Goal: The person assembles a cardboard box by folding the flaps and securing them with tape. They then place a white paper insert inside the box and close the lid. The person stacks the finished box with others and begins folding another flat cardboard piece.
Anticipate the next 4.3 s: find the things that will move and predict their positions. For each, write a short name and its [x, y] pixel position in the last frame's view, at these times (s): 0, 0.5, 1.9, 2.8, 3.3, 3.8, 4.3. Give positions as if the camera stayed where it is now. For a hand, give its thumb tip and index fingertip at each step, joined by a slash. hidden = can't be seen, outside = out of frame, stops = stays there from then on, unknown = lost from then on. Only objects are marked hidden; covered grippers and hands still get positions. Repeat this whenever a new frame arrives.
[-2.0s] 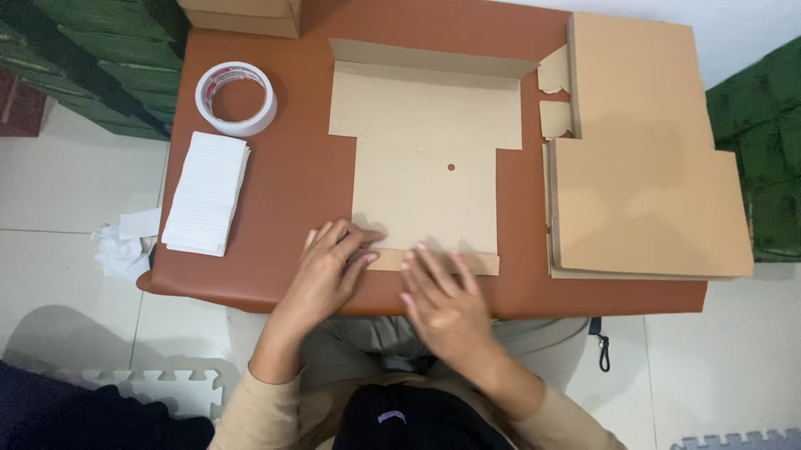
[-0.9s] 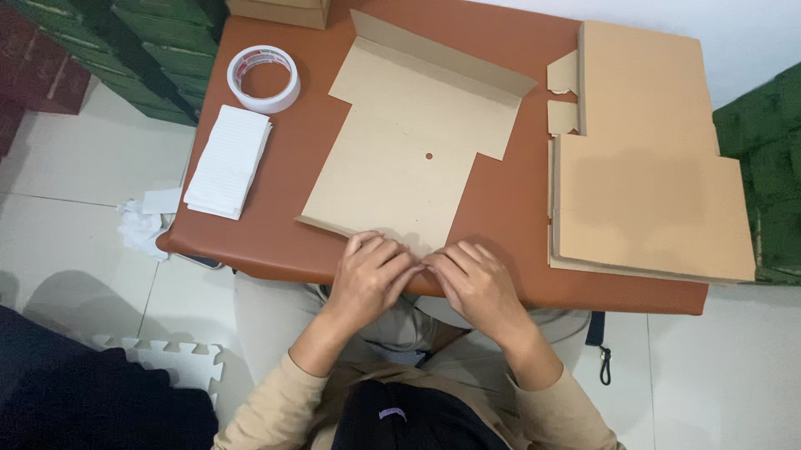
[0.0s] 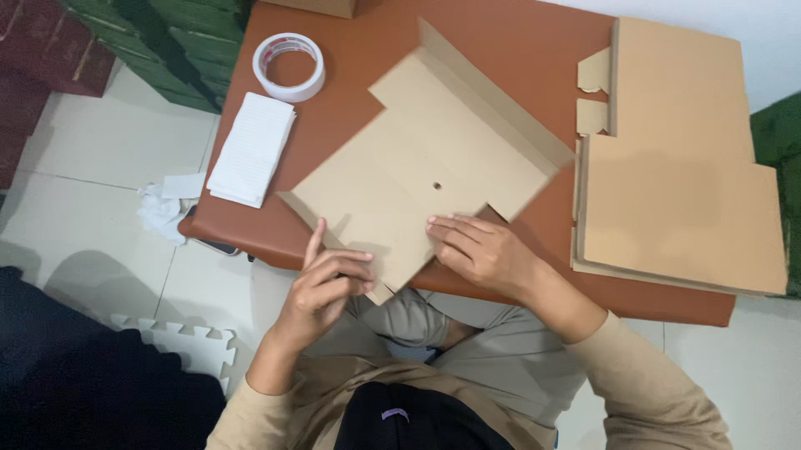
flat brown cardboard box blank with a small hole: [419, 166] [443, 180] [442, 180] [448, 181] [450, 181] [442, 190] [447, 186]
left hand: [369, 280]/[373, 294] [372, 291]/[376, 254] [349, 274]/[356, 266] [354, 251]/[346, 247] [420, 242]/[421, 218] [403, 256]/[403, 246] [417, 253]/[432, 237]
right hand: [433, 256]/[440, 246] [432, 247]/[428, 244] [421, 246]/[419, 229] [362, 275]/[359, 247] [472, 263]/[471, 231] [472, 253]/[465, 249] [468, 231]/[470, 213]

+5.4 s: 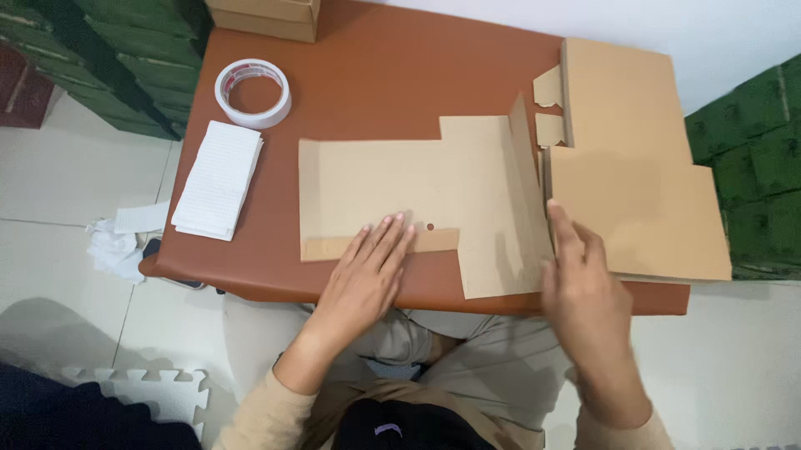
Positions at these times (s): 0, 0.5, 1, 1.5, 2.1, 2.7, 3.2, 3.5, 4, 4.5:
flat brown cardboard box blank with a small hole: [422, 202] [444, 176] [436, 152] [451, 149] [396, 228] stops
left hand: [396, 268]/[413, 228] [291, 289]/[327, 243] [414, 278]/[422, 250] [376, 271]/[384, 255] [443, 315]/[452, 283] [481, 296]/[480, 274] [476, 298]/[477, 272] [427, 316]/[437, 257] [406, 314]/[409, 247] [404, 288]/[404, 255]
right hand: [556, 264]/[558, 207] [586, 84]/[553, 81] [472, 260]/[467, 220] [484, 251]/[477, 250] [502, 287]/[495, 281] [503, 268]/[504, 256] [482, 285]/[481, 276] [505, 287]/[513, 249] [477, 305]/[483, 271] [481, 302]/[478, 280]

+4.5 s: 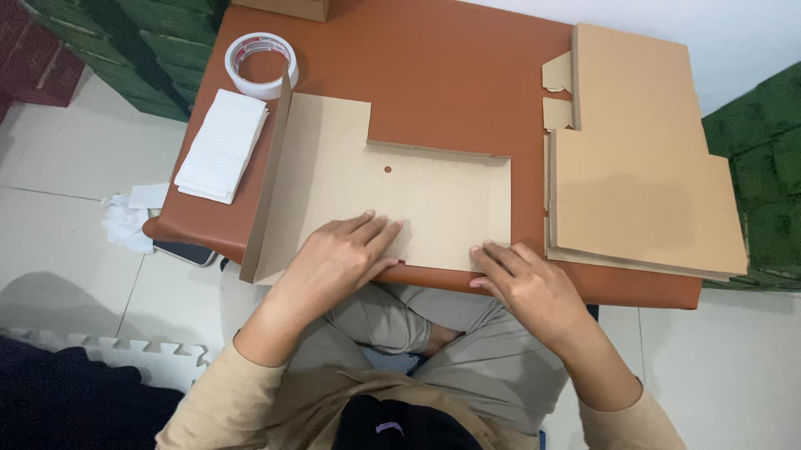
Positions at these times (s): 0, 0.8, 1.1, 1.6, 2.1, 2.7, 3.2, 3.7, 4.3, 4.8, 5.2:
flat brown cardboard box blank with a small hole: [388, 201] [388, 198] [387, 198] [386, 198] [381, 202] [378, 201] [376, 199] [377, 195] [370, 194] [396, 185] [406, 194]
left hand: [397, 260]/[399, 228] [416, 242]/[410, 240] [414, 242]/[411, 216] [397, 224]/[410, 227] [379, 249]/[406, 217] [356, 237]/[356, 233] [351, 227]/[347, 226] [339, 216]/[361, 216] [319, 242]/[348, 205] [325, 257]/[342, 249] [310, 250]/[309, 229]
right hand: [476, 279]/[474, 257] [468, 241]/[469, 244] [463, 247]/[464, 243] [406, 264]/[404, 238] [471, 261]/[466, 251] [387, 248]/[388, 236] [388, 227]/[400, 234] [382, 262]/[369, 234] [393, 251]/[375, 228] [426, 248]/[403, 210] [381, 238]/[377, 229]

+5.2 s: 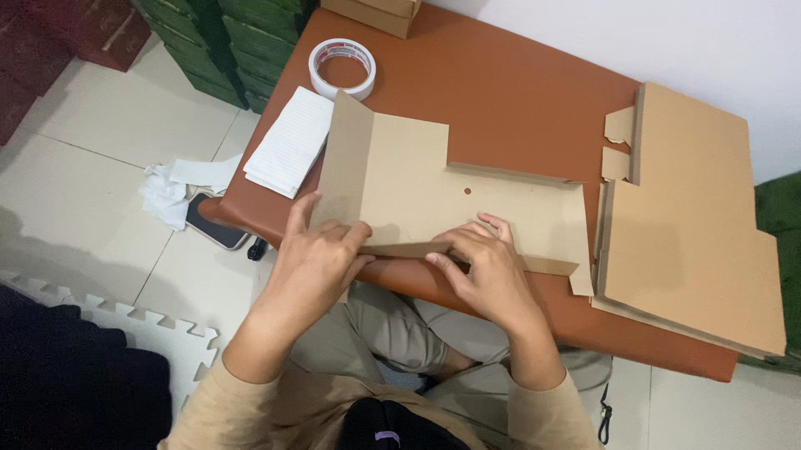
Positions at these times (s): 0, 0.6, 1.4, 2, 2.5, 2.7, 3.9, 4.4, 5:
left hand: [360, 258]/[364, 237] [376, 241]/[373, 237] [373, 215]/[384, 186] [391, 226]/[382, 180] [390, 235]/[363, 128] [391, 233]/[381, 152] [396, 235]/[385, 157] [382, 250]/[380, 245] [405, 281]/[402, 253]
right hand: [432, 257]/[429, 248] [429, 256]/[416, 252] [427, 198]/[415, 166] [413, 156]/[410, 115] [417, 146]/[420, 161] [408, 171]/[407, 168] [521, 204]/[492, 179] [542, 286]/[543, 284] [546, 296]/[539, 278]

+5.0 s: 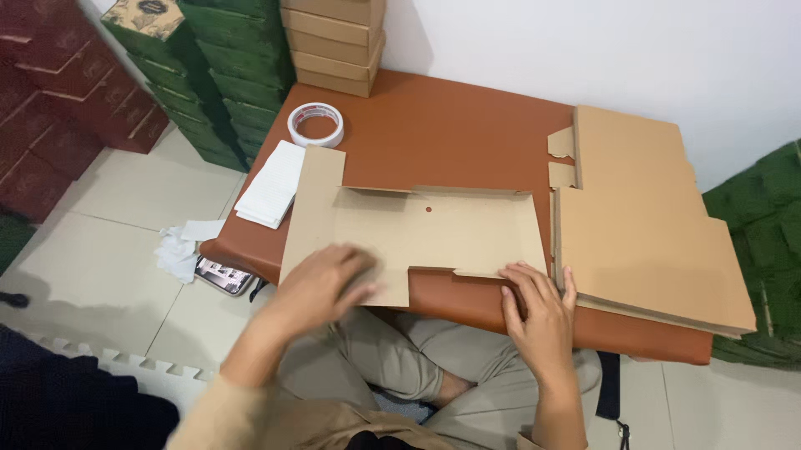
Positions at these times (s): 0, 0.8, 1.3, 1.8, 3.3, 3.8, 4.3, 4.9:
left hand: [375, 288]/[374, 265] [257, 294]/[237, 271] [341, 305]/[327, 262] [341, 324]/[371, 272] [305, 304]/[319, 296] [360, 268]/[353, 266] [346, 262]/[353, 267] [304, 271]/[313, 273]
right hand: [507, 290]/[498, 273] [510, 290]/[514, 262] [432, 309]/[419, 285] [429, 297]/[411, 285] [395, 308]/[386, 308] [380, 308]/[366, 296] [371, 272]/[360, 276] [368, 332]/[376, 286]

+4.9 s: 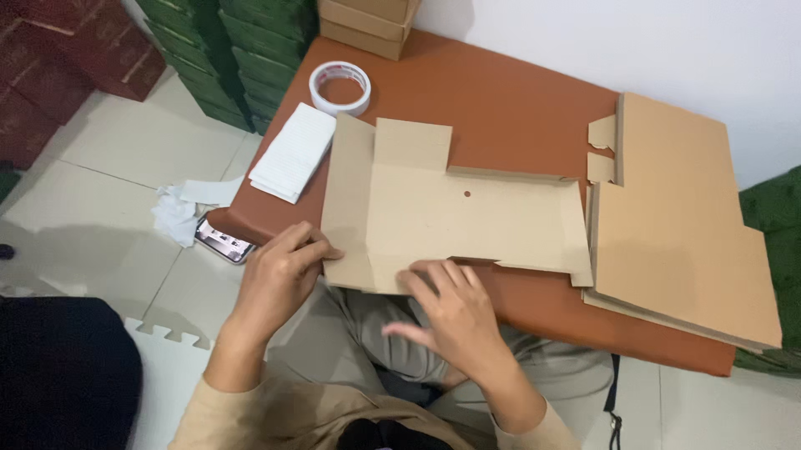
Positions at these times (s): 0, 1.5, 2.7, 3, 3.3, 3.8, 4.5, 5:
flat brown cardboard box blank with a small hole: [462, 219] [543, 220] stops
left hand: [322, 255]/[332, 259] [416, 238]/[410, 235] [420, 234]/[421, 207] [412, 240]/[416, 236] [406, 252]/[417, 257] [436, 229]/[419, 170] [424, 225]/[424, 155] [435, 225]/[425, 154]
right hand: [388, 325]/[400, 278] [446, 253]/[440, 245] [425, 237]/[422, 239] [439, 165]/[438, 122] [445, 163]/[452, 116] [448, 147]/[439, 136] [429, 191]/[430, 160] [460, 182]/[462, 171]

